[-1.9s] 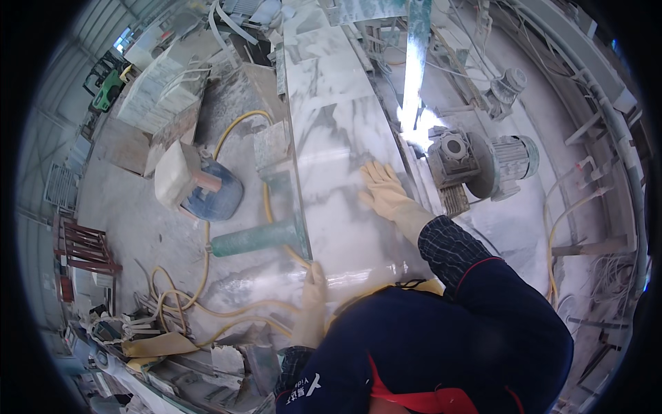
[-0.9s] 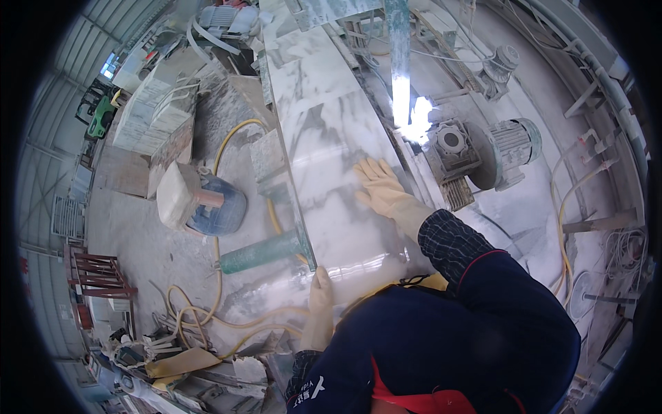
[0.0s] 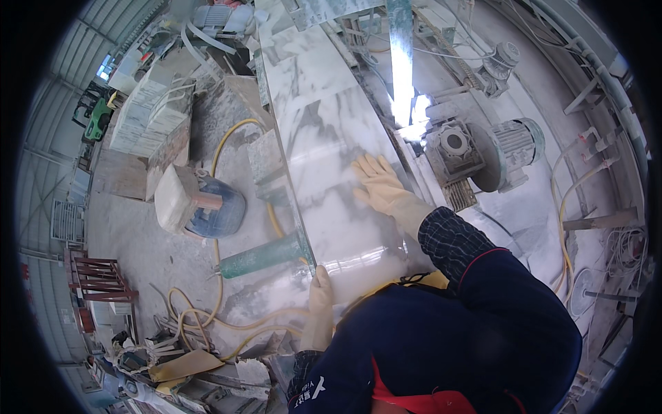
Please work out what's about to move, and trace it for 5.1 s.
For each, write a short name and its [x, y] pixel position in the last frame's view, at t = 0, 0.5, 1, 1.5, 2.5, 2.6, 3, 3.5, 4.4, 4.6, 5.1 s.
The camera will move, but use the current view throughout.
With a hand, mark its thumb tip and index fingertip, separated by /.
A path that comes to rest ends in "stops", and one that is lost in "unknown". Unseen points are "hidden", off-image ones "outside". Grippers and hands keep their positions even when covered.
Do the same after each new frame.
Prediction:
white marble tile with grey veins: [353, 217] [351, 213] [350, 207] [346, 209] [351, 228] [350, 227] [351, 228] [359, 208] [355, 193] [351, 203] [355, 182]
left hand: [321, 267]/[326, 272] [320, 264]/[325, 270] [319, 260]/[325, 268] [319, 262]/[322, 270] [350, 276]/[354, 272] [345, 284]/[349, 278] [347, 343]/[352, 341] [360, 357]/[362, 353] [356, 349]/[359, 346] [361, 350]/[365, 344] [396, 377]/[396, 380]

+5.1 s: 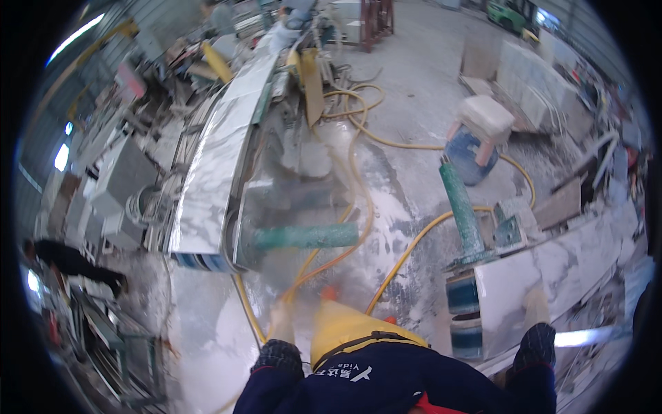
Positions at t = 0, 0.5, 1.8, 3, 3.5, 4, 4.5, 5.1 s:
white marble tile with grey veins: [514, 300] [503, 275] stops
white marble tile with grey veins: [200, 228] [200, 228] [213, 232] [218, 244] [218, 237] [224, 238] [206, 243] [211, 249]
left hand: [289, 307]/[284, 305] [226, 236]/[216, 227] [215, 260]/[201, 245] [186, 287]/[177, 279] [201, 267]/[201, 274] [209, 273]/[208, 279] [203, 258]/[199, 255] [221, 215]/[218, 210]
right hand: [528, 294]/[530, 294] [466, 242]/[472, 228] [316, 228]/[321, 220] [284, 230]/[287, 226] [251, 230]/[253, 224] [249, 235]/[251, 224] [220, 219]/[225, 210] [241, 262]/[242, 254]

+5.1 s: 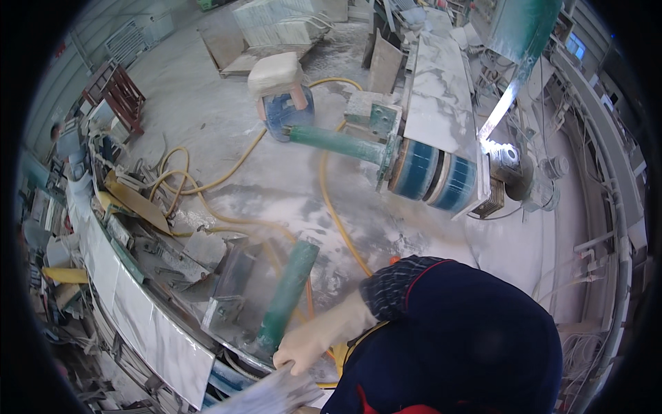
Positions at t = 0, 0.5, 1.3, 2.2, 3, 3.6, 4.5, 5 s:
white marble tile with grey veins: [264, 397] [339, 224] [424, 197] [421, 193] [420, 184] [419, 184] [421, 174] [423, 171]
left hand: [226, 371]/[218, 372] [291, 252]/[282, 260] [387, 171]/[385, 183] [381, 169]/[378, 179] [383, 163]/[379, 171] [380, 162]/[377, 169] [388, 159]/[375, 159] [390, 156]/[377, 156]
right hand: [294, 372]/[284, 368] [417, 227]/[411, 226] [460, 235]/[459, 244] [461, 226]/[456, 230] [445, 170]/[451, 156] [447, 165]/[452, 153] [430, 152]/[435, 140] [421, 149]/[428, 134]

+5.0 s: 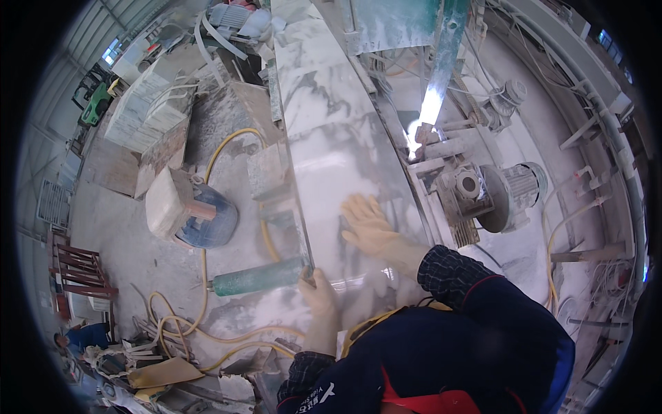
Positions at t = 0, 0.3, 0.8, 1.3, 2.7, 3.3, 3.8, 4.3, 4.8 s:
white marble tile with grey veins: [364, 248] [359, 245] [361, 251] [364, 253] [361, 267] [360, 269] [359, 249] [359, 246] [358, 259]
left hand: [318, 270]/[306, 268] [314, 273]/[300, 269] [299, 325]/[292, 320] [353, 312]/[358, 305] outside outside outside outside outside
right hand: [347, 234]/[346, 206] [347, 231]/[345, 202] [345, 223]/[345, 194] [344, 214]/[343, 187] [373, 275]/[349, 264] [381, 265]/[353, 250] [385, 251]/[352, 234] [385, 250]/[354, 230] [357, 253]/[344, 242]

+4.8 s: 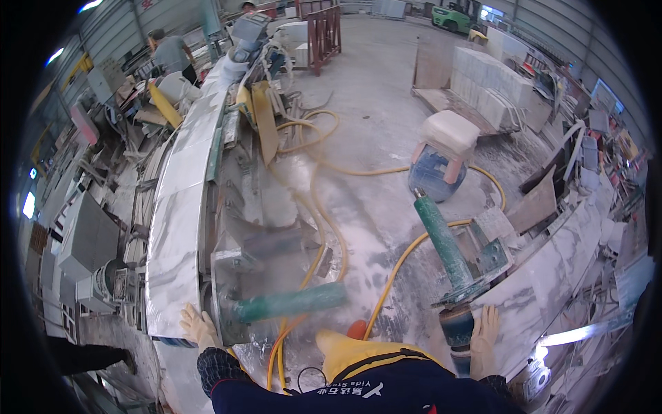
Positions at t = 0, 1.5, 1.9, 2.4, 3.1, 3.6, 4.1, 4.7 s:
white marble tile with grey veins: [503, 321] [530, 298] stops
white marble tile with grey streaks: [174, 305] [165, 309] [155, 307] [150, 308] [152, 332] [190, 297] [441, 336] [481, 354]
left hand: [204, 315]/[187, 305] [201, 322]/[193, 310] [196, 320]/[183, 311] [194, 326]/[184, 317] [197, 346]/[202, 334] [193, 314]/[200, 306] [367, 297]/[369, 302] [440, 308]/[430, 314]
right hand: [478, 320]/[485, 307] [362, 330]/[358, 314] [246, 298]/[247, 279] [193, 279]/[199, 273] [178, 332]/[175, 312] [279, 307]/[277, 304] [423, 379]/[420, 385] [431, 401]/[422, 403]

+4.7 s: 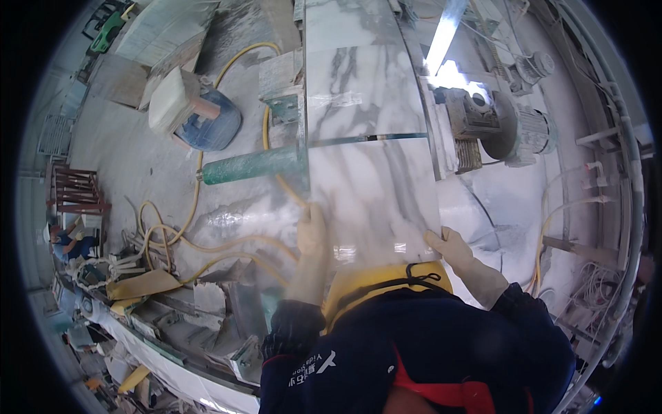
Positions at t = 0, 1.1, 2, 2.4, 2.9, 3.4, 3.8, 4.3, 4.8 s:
white marble tile with grey streaks: [373, 202] [372, 179] [363, 183] [365, 179] [372, 171] [371, 168] [372, 163] [374, 158] [377, 155]
left hand: [314, 204]/[321, 210] [315, 186]/[318, 186] [308, 204]/[314, 207] [312, 201]/[319, 206] [315, 205]/[326, 207] [317, 211]/[331, 211] [303, 244]/[314, 239] [293, 279]/[299, 274] [306, 302]/[312, 296]
right hand: [427, 237]/[428, 241] [422, 178]/[431, 155] [363, 138]/[368, 113] [365, 135]/[368, 110] [365, 132]/[369, 106] [367, 127]/[372, 101] [369, 122]/[373, 96] [374, 117]/[375, 91] [374, 111]/[376, 85]

